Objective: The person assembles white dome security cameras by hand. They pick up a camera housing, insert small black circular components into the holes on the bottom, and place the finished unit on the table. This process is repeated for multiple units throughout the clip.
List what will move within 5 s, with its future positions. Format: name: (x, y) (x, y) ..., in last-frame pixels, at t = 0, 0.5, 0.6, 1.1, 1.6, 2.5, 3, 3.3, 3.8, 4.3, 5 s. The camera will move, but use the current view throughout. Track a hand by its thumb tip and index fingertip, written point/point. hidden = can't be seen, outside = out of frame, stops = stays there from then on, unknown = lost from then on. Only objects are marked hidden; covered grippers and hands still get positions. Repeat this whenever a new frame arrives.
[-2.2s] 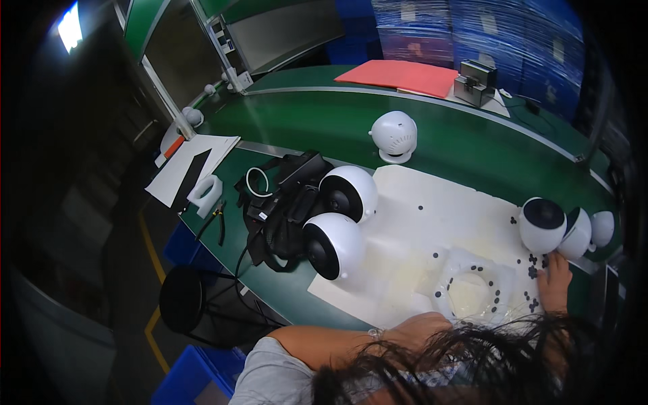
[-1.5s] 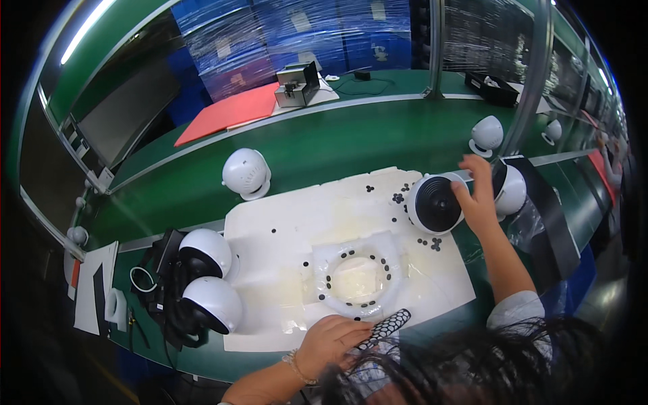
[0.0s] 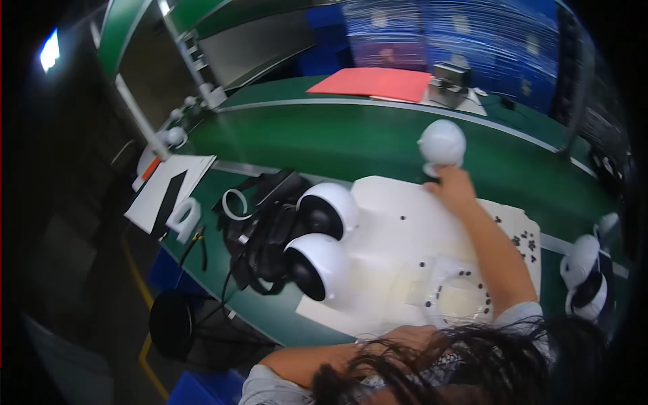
white dome camera: (442, 148) (480, 289) (474, 288) (484, 292) stops
black strip of adhesive pads: hidden (456, 350) (457, 348) (458, 339) (449, 338) (449, 339) (453, 344) stops
left hand: (420, 368)/(447, 349) (443, 355)/(447, 342) (445, 352)/(447, 340) (437, 347)/(436, 339) (435, 341)/(430, 335) (437, 345)/(436, 338) (423, 348)/(440, 338) (423, 350)/(438, 342) (428, 352)/(445, 341) (430, 352)/(446, 341) (440, 352)/(445, 342)
right hand: (432, 185)/(439, 173) (518, 272)/(507, 271) (510, 280)/(498, 281) (477, 348)/(487, 330) (484, 350)/(487, 337) (463, 365)/(456, 367) (511, 278)/(523, 229) (504, 283)/(523, 235) (485, 291)/(498, 253) (490, 309)/(489, 299) (481, 330)/(481, 329)

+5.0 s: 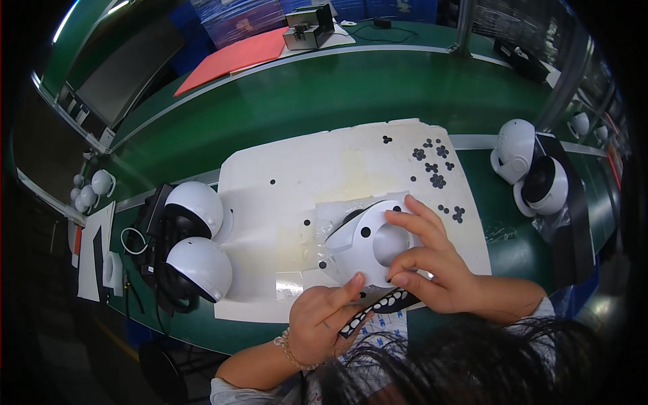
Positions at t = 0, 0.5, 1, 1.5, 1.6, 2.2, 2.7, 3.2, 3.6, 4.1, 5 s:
white dome camera: (373, 244) (374, 244) (380, 244) (386, 243) (387, 242) (384, 242) (440, 81) (472, 86) stops
white dome camera: (513, 150) (513, 150) (513, 150) (513, 150) (513, 150) (513, 150) (513, 150) (513, 150) (513, 150) (439, 199) (375, 235)
black strip of adhesive pads: (379, 307) (377, 305) (367, 314) (389, 304) (389, 305) (388, 302) (386, 307) (387, 306) (387, 307) (387, 304) (357, 313)
left hand: (364, 314)/(361, 304) (365, 311)/(359, 305) (370, 327)/(354, 315) (368, 320)/(354, 311) (368, 320)/(356, 310) (367, 316)/(358, 308) (367, 327)/(369, 306) (365, 333)/(367, 308) (368, 325)/(370, 305) (370, 323)/(365, 303) (352, 321)/(348, 312)
right hand: (396, 281)/(397, 280) (397, 287)/(396, 278) (396, 312)/(388, 298) (425, 261)/(423, 255) (424, 261)/(421, 253) (435, 247)/(434, 222) (421, 116)/(424, 109) (480, 207)/(498, 181) (481, 201)/(485, 185) (467, 187)/(459, 167) (393, 311)/(387, 306)

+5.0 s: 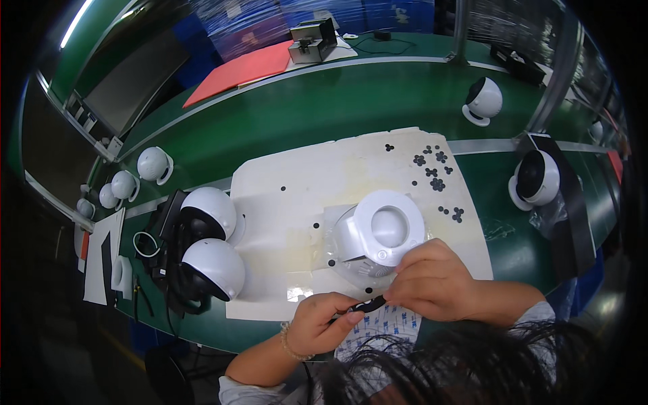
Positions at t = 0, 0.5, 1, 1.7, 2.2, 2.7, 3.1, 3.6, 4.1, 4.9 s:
white dome camera: (379, 230) (379, 230) (379, 230) (381, 242) (377, 245) (374, 245) (378, 240) (379, 242) (380, 242) (384, 240)
black strip of adhesive pads: (364, 306) (369, 303) (387, 300) (400, 298) (402, 298) (401, 298) (398, 298) (387, 296) (379, 308) (403, 295)
left hand: (360, 314)/(356, 305) (363, 311)/(354, 309) (368, 307)/(364, 298) (358, 314)/(363, 297) (365, 315)/(368, 301) (370, 312)/(367, 304) (373, 310)/(363, 306) (369, 303)/(354, 308) (375, 314)/(361, 312) (370, 302)/(358, 305)
right hand: (398, 302)/(392, 296) (398, 310)/(382, 302) (401, 280)/(395, 267) (411, 217)/(410, 156) (386, 232)/(380, 178) (390, 240)/(378, 221) (401, 275)/(400, 270) (403, 284)/(397, 272) (388, 316)/(383, 300) (424, 257)/(421, 253)

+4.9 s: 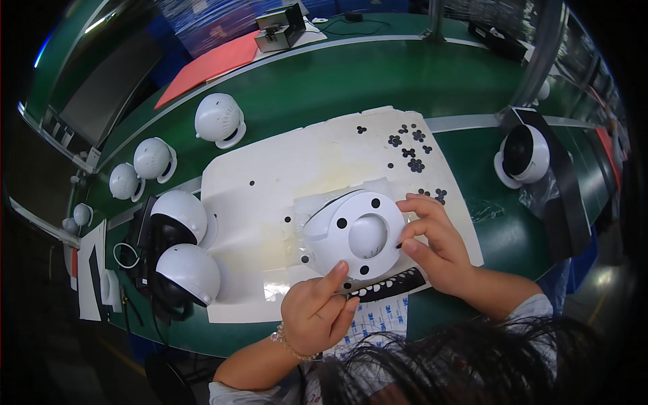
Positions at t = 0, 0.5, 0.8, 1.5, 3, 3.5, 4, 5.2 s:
white dome camera: (355, 234) (358, 231) (356, 232) (546, 88) stops
white dome camera: (219, 119) (219, 119) (219, 119) (219, 119) (219, 119) (219, 119) (219, 119) (355, 232)
black strip of adhesive pads: (386, 288) (385, 285) (388, 288) hidden (360, 304) (356, 305) (363, 299) (386, 287)
left hand: (351, 298)/(338, 302) (353, 295)/(339, 301) (355, 299)/(343, 300) (366, 321)/(363, 294) (352, 312)/(344, 303) (359, 314)/(351, 304) (353, 311)/(346, 307) (350, 305)/(343, 295)
right hand: (405, 247)/(402, 243) (406, 255)/(406, 244) (397, 244)/(386, 237) (331, 133)/(330, 123) (374, 313)/(367, 298) (373, 311)/(358, 295) (386, 328)/(368, 331) (392, 210)/(379, 179)

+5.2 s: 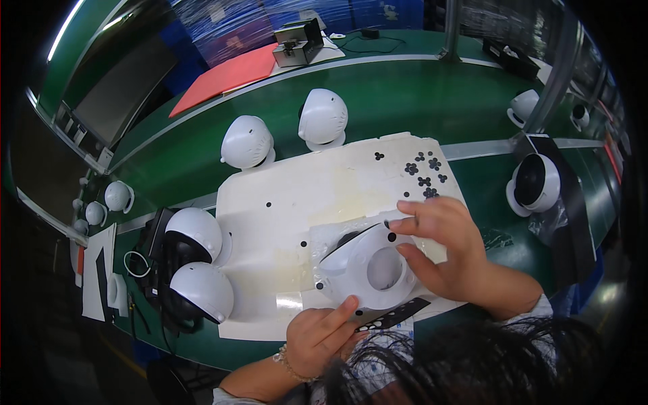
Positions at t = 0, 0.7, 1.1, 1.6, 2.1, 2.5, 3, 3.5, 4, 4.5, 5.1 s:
white dome camera: (371, 267) (364, 273) (370, 265) (368, 265) (372, 265) (372, 264) (374, 267) (376, 269) (340, 174) (440, 105) (440, 105)
white dome camera: (323, 118) (323, 118) (323, 118) (323, 118) (323, 118) (323, 118) (323, 118) (323, 118) (323, 118) (323, 118) (491, 103)
black strip of adhesive pads: (395, 316) (390, 319) (387, 320) (381, 321) (379, 335) (392, 323) (398, 316) (397, 316) (400, 327) (393, 321) (394, 318)
left hand: (359, 331)/(353, 322) (363, 330)/(357, 321) (365, 330)/(360, 322) (365, 329)/(361, 320) (366, 341)/(360, 333) (364, 330)/(360, 323) (362, 327)/(361, 320) (362, 325)/(359, 321) (362, 350)/(369, 332) (363, 351)/(367, 338) (361, 342)/(365, 330)
right hand: (408, 247)/(399, 222) (380, 269)/(364, 255) (391, 300)/(392, 296) (394, 302)/(397, 296) (393, 341)/(387, 322) (411, 309)/(412, 300) (416, 281)/(416, 273) (421, 283)/(422, 271) (362, 167)/(358, 159) (390, 159)/(389, 151) (444, 129)/(472, 113)

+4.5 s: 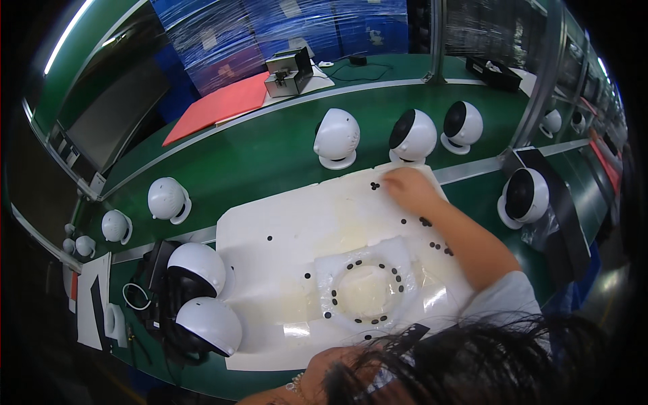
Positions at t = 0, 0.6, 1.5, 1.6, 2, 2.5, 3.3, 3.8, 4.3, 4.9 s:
white dome camera: (462, 127) (480, 125) (503, 170) stops
white dome camera: (413, 137) (413, 137) (501, 206) (504, 202) (407, 265) (379, 290) stops
black strip of adhesive pads: (401, 340) (402, 337) (390, 337) (394, 339) (398, 342) (401, 346) (390, 353) (370, 363) (368, 367) (399, 344)
left hand: (375, 371)/(377, 358) (372, 363)/(375, 351) (364, 357)/(364, 349) (375, 356)/(376, 342) (381, 356)/(378, 343) (372, 361)/(373, 347) (374, 362)/(369, 353) (374, 363)/(377, 351) (377, 367)/(381, 354) (372, 351)/(373, 343)
right hand: (386, 185)/(384, 178) (435, 152)/(461, 134) (468, 264)/(474, 234) (473, 250)/(479, 224) (440, 220)/(426, 224) (412, 357)/(409, 329) (402, 364)/(396, 352) (398, 361)/(388, 352) (399, 363)/(384, 350) (413, 318)/(403, 296)

